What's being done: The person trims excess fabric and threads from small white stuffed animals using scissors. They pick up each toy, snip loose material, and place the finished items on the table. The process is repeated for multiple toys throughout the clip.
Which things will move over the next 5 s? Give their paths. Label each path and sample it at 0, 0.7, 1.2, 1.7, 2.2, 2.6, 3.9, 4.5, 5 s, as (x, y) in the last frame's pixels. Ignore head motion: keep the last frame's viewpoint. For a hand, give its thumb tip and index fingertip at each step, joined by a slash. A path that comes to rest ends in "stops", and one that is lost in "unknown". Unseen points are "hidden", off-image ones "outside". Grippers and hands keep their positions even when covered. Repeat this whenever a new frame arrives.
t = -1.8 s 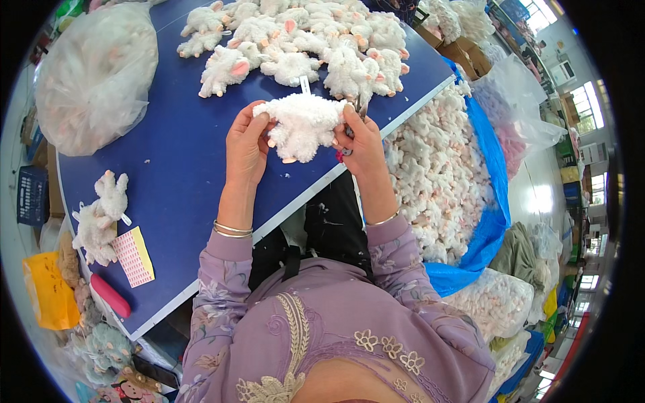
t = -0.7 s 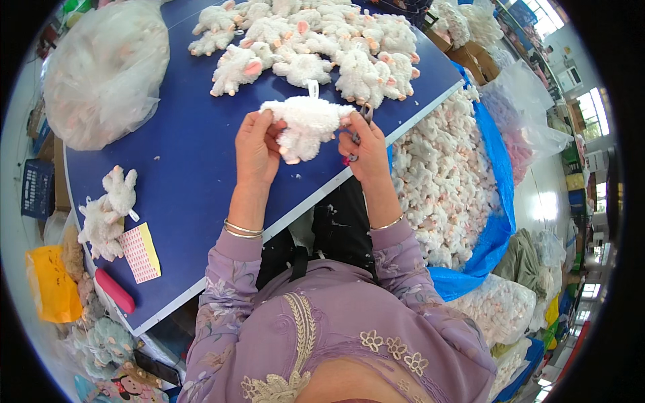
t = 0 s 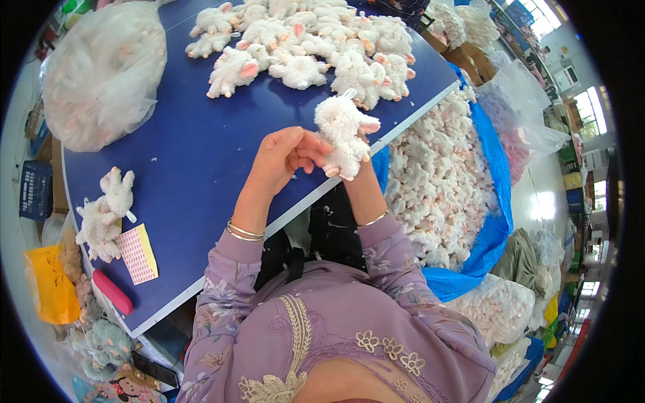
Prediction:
white plush lamb toy: (343, 133) (343, 132) (343, 131) (319, 91) (342, 92) (362, 92) (243, 136) stops
thread snips with pink cord: hidden hidden hidden (373, 121) (406, 88) outside (290, 184) (208, 198) (228, 190)
yellow sheet of red arrow stickers: (137, 254) (137, 254) (137, 254) (137, 254) (137, 254) (137, 254) (137, 254) (173, 228) (190, 207)
left hand: (294, 128)/(314, 144) (294, 130)/(314, 146) (301, 134)/(314, 143) (314, 106)/(329, 106) (333, 110)/(337, 107) (344, 108)/(348, 95) (196, 218)/(188, 205) (200, 243)/(171, 225) (198, 230)/(175, 214)
right hand: (354, 119)/(332, 117) (364, 118)/(331, 104) (360, 114)/(332, 109) (354, 114)/(368, 89) (387, 84)/(372, 69) (367, 25)/(358, 39) (275, 191)/(272, 194) (200, 216)/(205, 194) (219, 207)/(228, 188)

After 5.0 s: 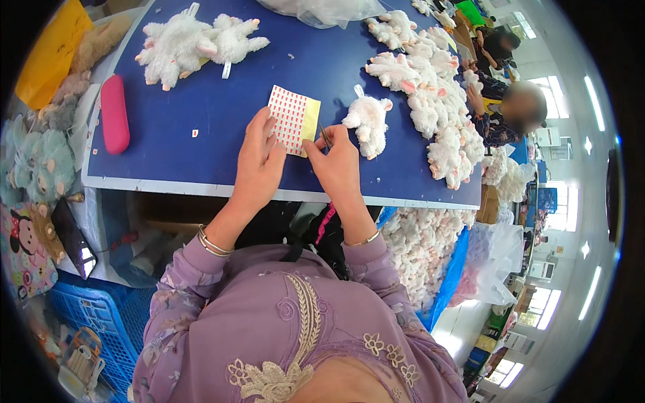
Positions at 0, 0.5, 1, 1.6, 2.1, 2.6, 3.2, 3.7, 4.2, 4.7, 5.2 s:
thread snips with pink cord: (326, 140) (316, 122) (300, 100) (333, 118) (371, 132) (398, 149) (378, 149) (373, 159) (378, 165) (410, 167) (388, 143)
yellow sheet of red arrow stickers: (293, 121) (291, 120) (282, 120) (300, 99) (346, 93) (365, 101) (362, 106) (353, 110) (320, 100) (247, 96) (249, 98)
left hand: (278, 144)/(267, 112) (270, 142)/(262, 112) (262, 137)/(259, 111) (295, 132)/(297, 133) (329, 112)/(335, 125) (352, 113)/(355, 127) (351, 121)/(355, 128) (346, 128)/(350, 131) (320, 118)/(321, 127) (293, 110)/(283, 84) (351, 121)/(338, 113)
right hand: (307, 145)/(325, 138) (298, 129)/(307, 121) (289, 117)/(305, 110) (321, 118)/(318, 126) (355, 135)/(362, 117) (371, 143)/(375, 122) (367, 146)/(372, 133) (361, 152)/(366, 145) (363, 158)/(366, 157) (391, 156)/(395, 148) (372, 140)/(394, 122)

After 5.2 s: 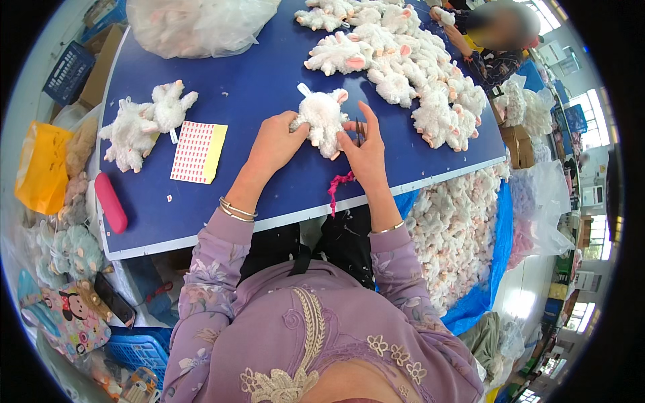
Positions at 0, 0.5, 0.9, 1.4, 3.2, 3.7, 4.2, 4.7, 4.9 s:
white plush lamb toy: (322, 119) (338, 134) (354, 129) (347, 131) (359, 121) (389, 34) outside stops
thread snips with pink cord: (360, 132) (405, 142) (383, 134) (376, 132) (382, 140) (391, 80) (355, 93) (338, 115) (338, 114)
left hand: (309, 126)/(298, 123) (320, 119)/(318, 116) (334, 127)/(339, 119) (330, 129)/(338, 122) (315, 108)/(335, 113) (379, 51)/(370, 46) (407, 3)/outside outside outside
right hand: (340, 136)/(359, 106) (379, 135)/(376, 125) (356, 133)/(348, 131) (352, 131)/(343, 132) (360, 139)/(361, 125) (379, 74)/(375, 70) (348, 93)/(344, 96) (334, 124)/(334, 128) (334, 123)/(334, 127)

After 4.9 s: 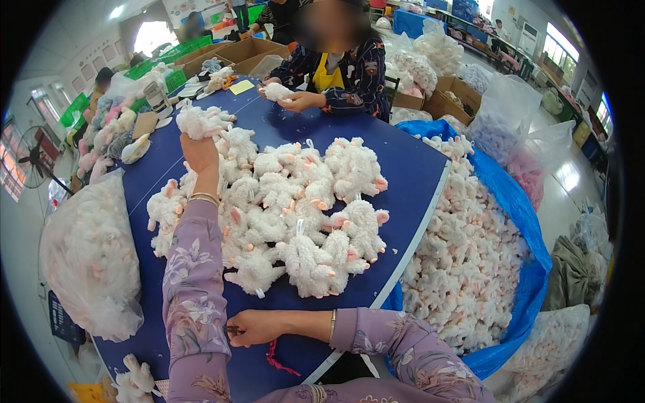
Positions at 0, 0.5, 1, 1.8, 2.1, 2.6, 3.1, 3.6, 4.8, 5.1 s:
white plush lamb toy: (203, 122) (269, 104) (279, 108) (269, 276) (259, 307) (257, 351) (137, 386) (146, 394) stops
white plush lamb toy: (307, 264) (307, 264) (307, 264) (307, 264) (307, 264) (307, 264) (307, 264) (318, 263) (232, 348) (236, 361)
thread snips with pink cord: (234, 329) (241, 331) (238, 335) (306, 223) (301, 258) (289, 257) (320, 316) (360, 260) (287, 371) (301, 337)
left hand: (207, 126)/(194, 131) (259, 114)/(276, 101) (272, 115)/(287, 105) (263, 280)/(268, 257) (262, 307)/(270, 289) (260, 353)/(272, 354) (153, 389)/(158, 379) (177, 363)/(179, 357) (260, 367)/(231, 328) (237, 367)/(249, 342)
right hand: (234, 344)/(240, 341) (237, 342)/(244, 341) (241, 348)/(246, 346) (296, 230)/(285, 238) (276, 270)/(279, 264) (268, 268)/(275, 270) (301, 322)/(304, 322) (335, 270)/(351, 254) (270, 365)/(263, 362) (279, 341)/(272, 335)

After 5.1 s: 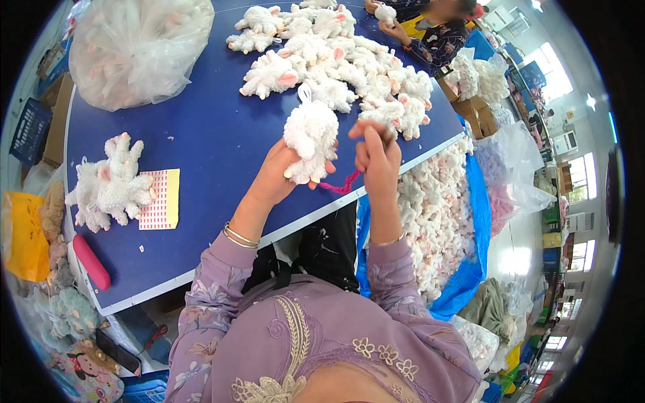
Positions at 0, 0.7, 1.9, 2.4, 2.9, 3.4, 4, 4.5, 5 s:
white plush lamb toy: (310, 139) (332, 145) (315, 153) (318, 151) (314, 147) (314, 146) (312, 152) (313, 150) (311, 146)
thread snips with pink cord: (385, 136) (378, 124) (343, 171) (343, 170) (354, 156) (355, 166) (324, 159) (367, 152) (324, 161)
left hand: (305, 147)/(323, 132) (314, 149)/(314, 134) (269, 119)/(278, 141) (289, 132)/(294, 140) (286, 128)/(289, 140) (288, 128)/(284, 145) (294, 132)/(291, 148) (290, 131)/(287, 146) (287, 129)/(284, 147)
right hand: (363, 135)/(354, 130) (358, 118)/(354, 127) (319, 170)/(317, 173) (322, 171)/(318, 176) (332, 155)/(329, 153) (331, 157)/(332, 154) (311, 156)/(312, 152) (363, 140)/(356, 144) (321, 167)/(326, 172)

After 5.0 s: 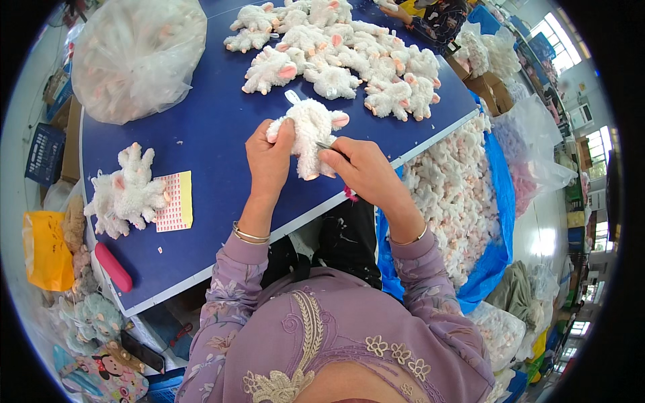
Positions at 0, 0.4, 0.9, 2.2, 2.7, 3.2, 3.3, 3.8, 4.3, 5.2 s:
white plush lamb toy: (310, 134) (311, 134) (317, 137) (333, 141) (339, 147) (333, 150) (334, 153) (337, 151) (349, 164) (316, 145)
thread snips with pink cord: (329, 148) (330, 147) (366, 139) (367, 97) (375, 103) (369, 116) (371, 117) (372, 116) (375, 112) (359, 131)
left hand: (289, 121)/(288, 138) (290, 121)/(288, 139) (293, 123)/(291, 140) (328, 152)/(313, 114) (332, 158)/(332, 133) (331, 168)/(335, 153) (332, 171)/(337, 157) (336, 173)/(336, 158) (350, 191)/(354, 182) (316, 135)/(316, 137)
right hand: (325, 155)/(332, 159) (326, 152)/(332, 158) (351, 137)/(350, 140) (350, 102)/(341, 101) (358, 109)/(349, 104) (346, 124)/(343, 114) (349, 124)/(347, 118) (355, 123)/(352, 119) (351, 118)/(357, 119) (339, 135)/(338, 135)

